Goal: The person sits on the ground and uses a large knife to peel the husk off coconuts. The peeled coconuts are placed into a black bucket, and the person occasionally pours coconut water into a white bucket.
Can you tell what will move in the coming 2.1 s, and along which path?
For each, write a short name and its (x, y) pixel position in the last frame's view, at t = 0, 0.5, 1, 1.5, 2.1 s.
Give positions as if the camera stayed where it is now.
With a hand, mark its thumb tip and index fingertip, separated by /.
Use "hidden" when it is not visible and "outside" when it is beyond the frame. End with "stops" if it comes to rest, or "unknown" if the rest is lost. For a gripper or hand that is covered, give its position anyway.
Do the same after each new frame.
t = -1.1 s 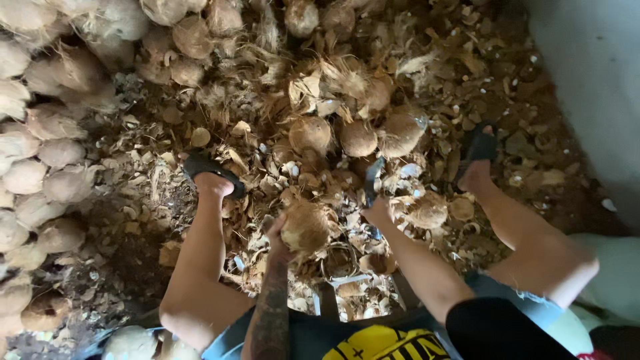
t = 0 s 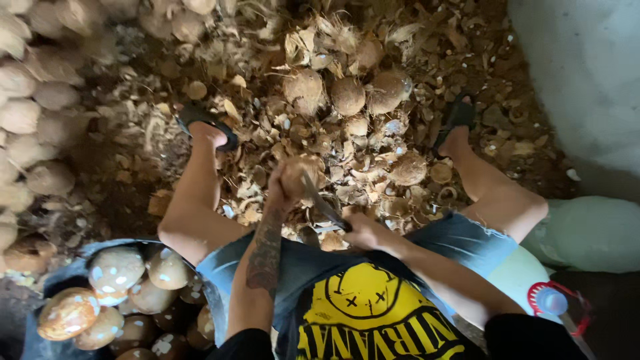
large metal knife: (324, 206) (324, 201) (329, 205) (376, 258) (310, 187)
right hand: (344, 243)/(346, 241) (342, 241)/(341, 236) (332, 233)/(336, 229) (348, 243)/(348, 241) (315, 251)/(325, 254)

